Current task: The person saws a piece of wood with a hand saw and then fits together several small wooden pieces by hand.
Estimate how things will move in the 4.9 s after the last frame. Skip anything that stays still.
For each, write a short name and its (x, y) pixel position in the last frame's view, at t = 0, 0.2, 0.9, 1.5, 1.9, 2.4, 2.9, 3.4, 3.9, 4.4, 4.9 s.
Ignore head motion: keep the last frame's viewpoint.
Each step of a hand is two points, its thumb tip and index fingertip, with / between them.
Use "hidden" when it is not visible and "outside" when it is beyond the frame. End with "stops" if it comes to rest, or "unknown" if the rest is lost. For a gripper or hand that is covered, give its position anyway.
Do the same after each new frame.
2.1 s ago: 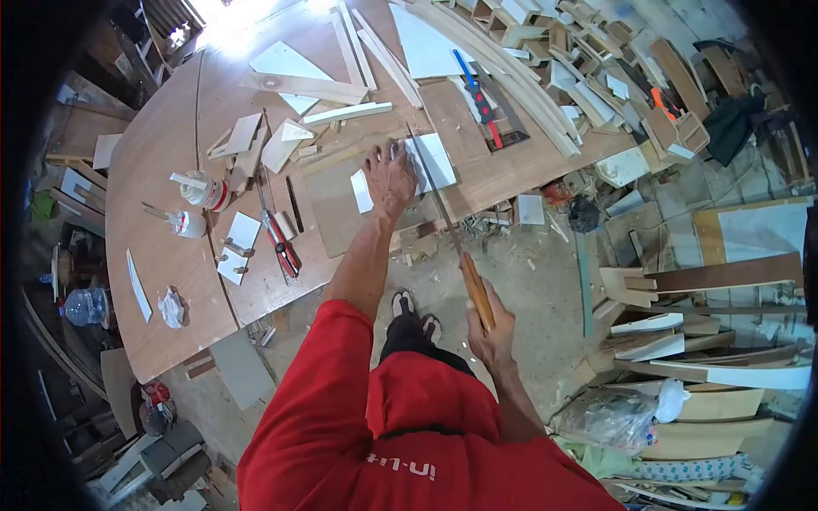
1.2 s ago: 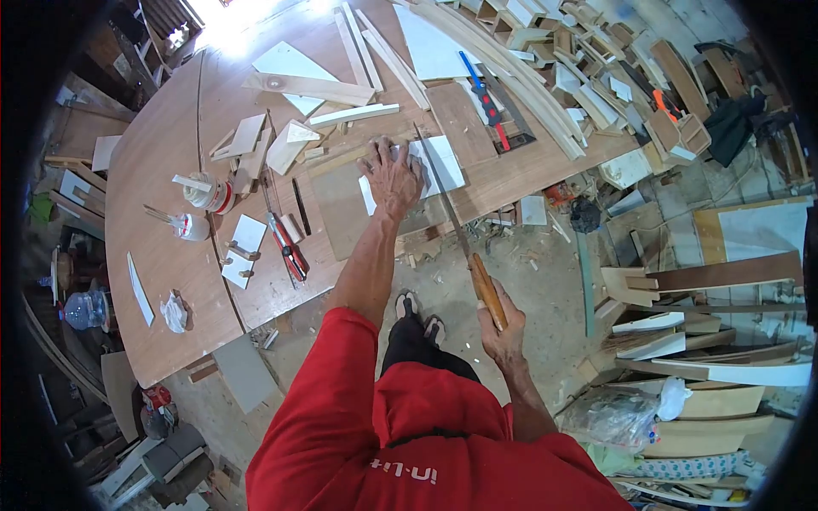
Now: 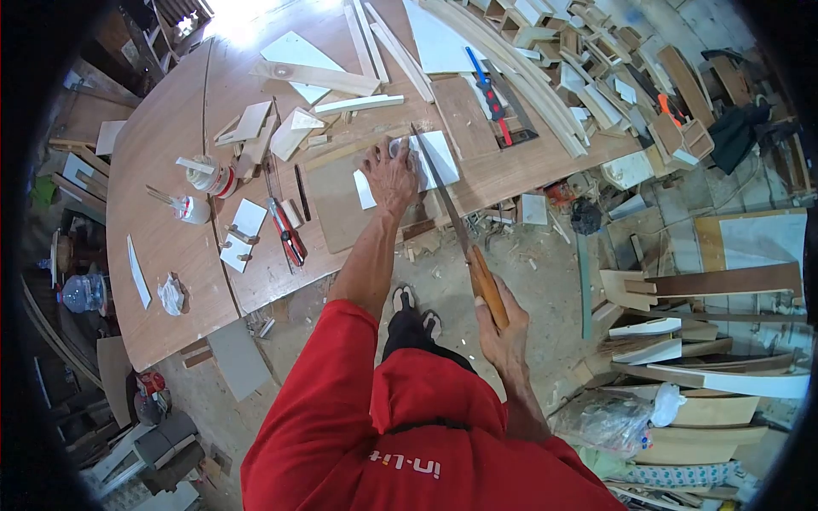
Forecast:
hand saw with wooden handle: (461, 234) (466, 244) (462, 244) (461, 242) (460, 245) (464, 252) stops
left hand: (412, 159)/(405, 139) (410, 159)/(404, 140) (410, 158)/(405, 138) (418, 158)/(406, 140) (416, 161)/(403, 142) (418, 158)/(405, 141) (417, 157)/(404, 139) (417, 163)/(401, 139) (421, 185)/(396, 139) (417, 183)/(392, 138) (424, 183)/(398, 140)
right hand: (482, 304)/(491, 273) (484, 314)/(494, 283) (481, 313)/(490, 285) (480, 315)/(491, 288) (471, 321)/(485, 290) (477, 323)/(491, 295) (477, 327)/(489, 299) (480, 319)/(492, 293) (479, 321)/(487, 299) (479, 324)/(490, 299) (485, 320)/(494, 292)

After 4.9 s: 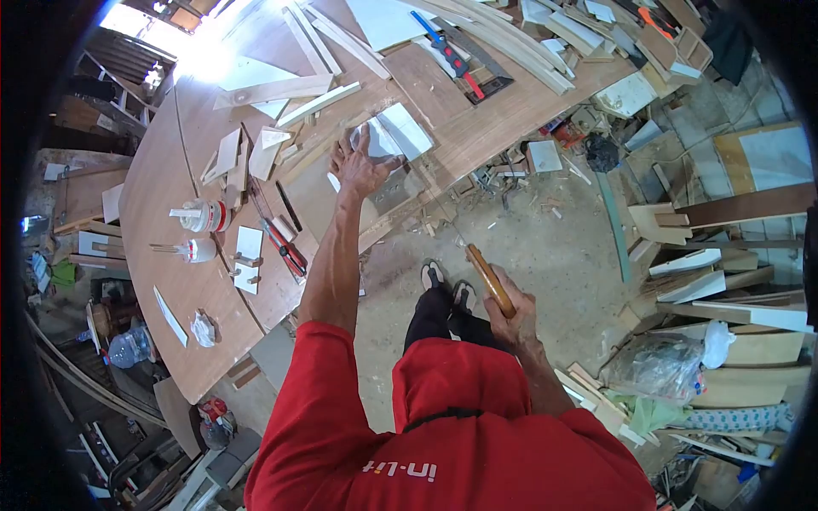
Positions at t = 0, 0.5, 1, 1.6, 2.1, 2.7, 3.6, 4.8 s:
hand saw with wooden handle: (454, 227) (456, 226) (458, 232) (456, 230) (450, 219) (446, 216) (459, 230) (439, 205)
right hand: (489, 295)/(491, 265) (493, 298)/(496, 268) (492, 304)/(497, 275) (490, 300)/(493, 271) (486, 289)/(487, 259) (482, 286)/(481, 256) (494, 302)/(499, 272) (476, 272)/(476, 243)

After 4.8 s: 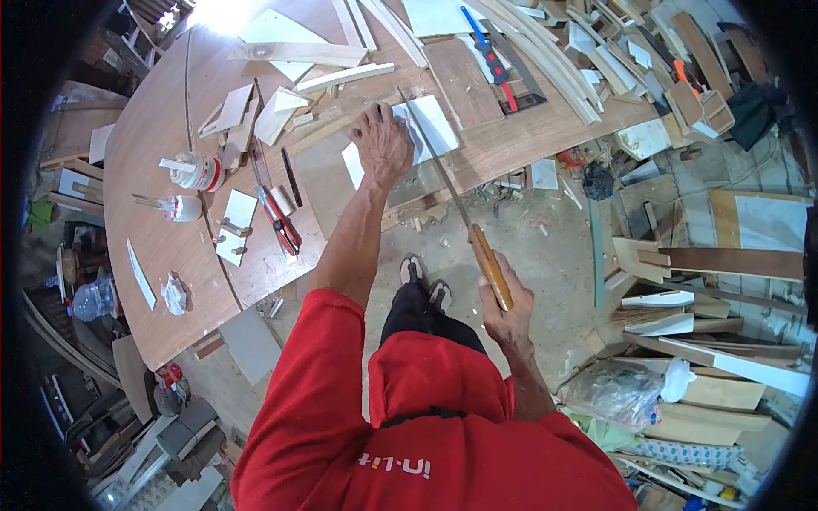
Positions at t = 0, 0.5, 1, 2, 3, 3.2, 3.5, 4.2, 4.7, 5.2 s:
hand saw with wooden handle: (461, 210) (473, 230) (463, 207) (466, 216) (459, 215) (460, 216) (457, 217) (459, 218) (456, 215) (456, 199)
right hand: (487, 283)/(491, 255) (499, 306)/(506, 277) (492, 287)/(494, 259) (495, 303)/(502, 266) (479, 303)/(491, 264) (476, 301)/(489, 263) (472, 300)/(485, 268) (477, 302)/(490, 268) (469, 301)/(481, 264) (470, 284)/(487, 246)

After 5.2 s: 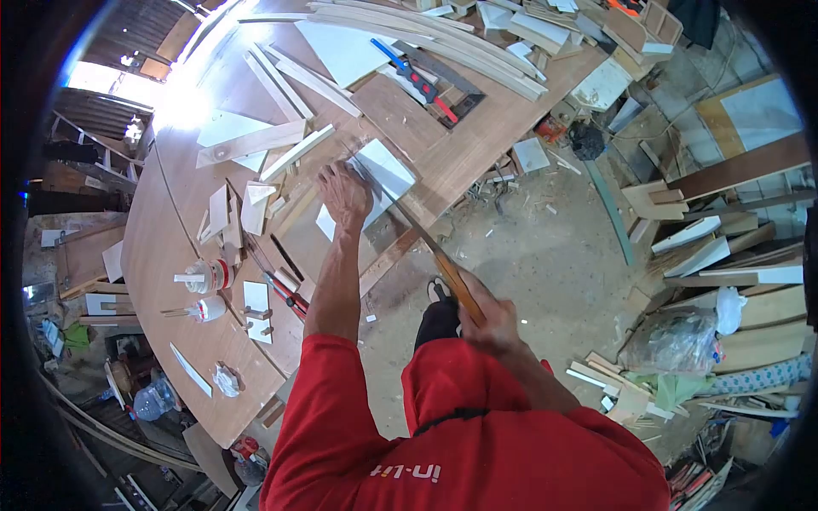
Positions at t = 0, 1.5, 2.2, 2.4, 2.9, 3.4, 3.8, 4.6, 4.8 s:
hand saw with wooden handle: (422, 235) (413, 232) (437, 255) (431, 238) (441, 254) (442, 264) (446, 265) (451, 271) (431, 244)
right hand: (462, 307)/(464, 268) (460, 293)/(452, 261) (485, 319)/(479, 285) (483, 308)/(477, 275) (483, 320)/(481, 285) (486, 329)/(487, 295) (491, 343)/(492, 304) (496, 345)/(494, 309) (476, 312)/(472, 273)

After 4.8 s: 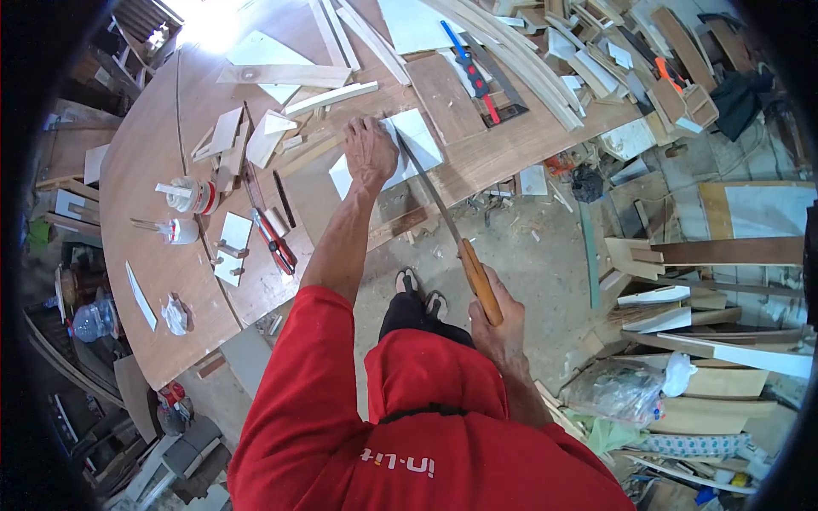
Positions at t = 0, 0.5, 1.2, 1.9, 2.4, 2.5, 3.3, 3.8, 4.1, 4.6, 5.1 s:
hand saw with wooden handle: (451, 225) (448, 234) (446, 225) (454, 239) (447, 234) (462, 257) (490, 280) (512, 261) (508, 257) (496, 251) (479, 256)
white-faced wooden board: (389, 153) (388, 154) (388, 154) (386, 154) (389, 155) (389, 155) (387, 155) (369, 99) (346, 148) (389, 167) (396, 167)
left hand: (382, 129)/(372, 122) (383, 131)/(374, 126) (382, 133)/(371, 126) (383, 131)/(372, 125) (382, 132)/(372, 125) (383, 133)/(374, 128) (381, 128)/(369, 124) (336, 118)/(333, 106) (330, 163)/(333, 165) (356, 203)/(338, 168) (360, 216)/(349, 153)
right hand: (476, 303)/(484, 264) (474, 309)/(478, 274) (471, 303)/(475, 264) (483, 315)/(488, 281) (476, 310)/(481, 275) (489, 338)/(496, 302) (508, 365)/(521, 334) (519, 347)/(532, 316) (515, 342)/(531, 311) (510, 337)/(525, 305) (495, 332)/(507, 299)

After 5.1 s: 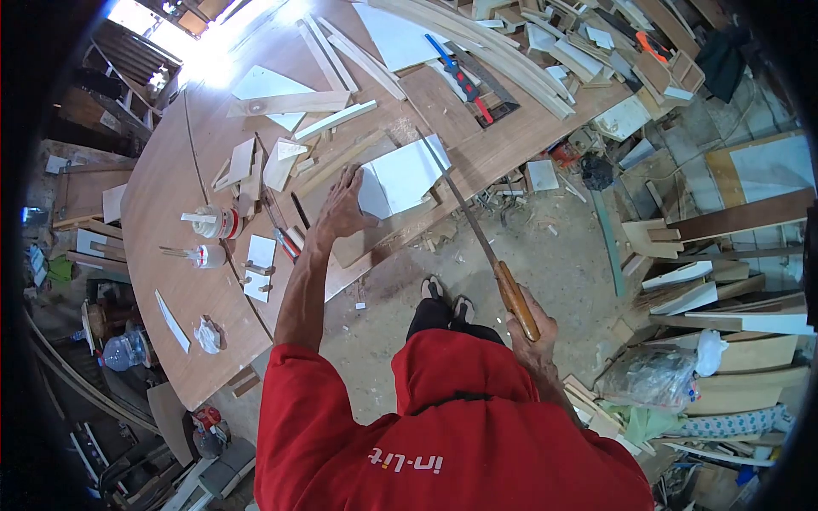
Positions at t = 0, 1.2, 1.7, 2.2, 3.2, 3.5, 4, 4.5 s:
hand saw with wooden handle: (487, 248) (474, 244) (471, 245) (471, 244) (467, 241) (464, 237) (470, 233) (471, 244)
white-faced wooden board: (403, 176) (447, 164) stops
left hand: (375, 225)/(358, 169) (426, 214)/(405, 159) stops
right hand: (510, 319)/(519, 286) (501, 313)/(510, 281) (502, 315)/(508, 282) (501, 314)/(507, 283) (500, 308)/(504, 274) (499, 302)/(500, 266) (506, 299)/(509, 265) (506, 312)/(508, 279)

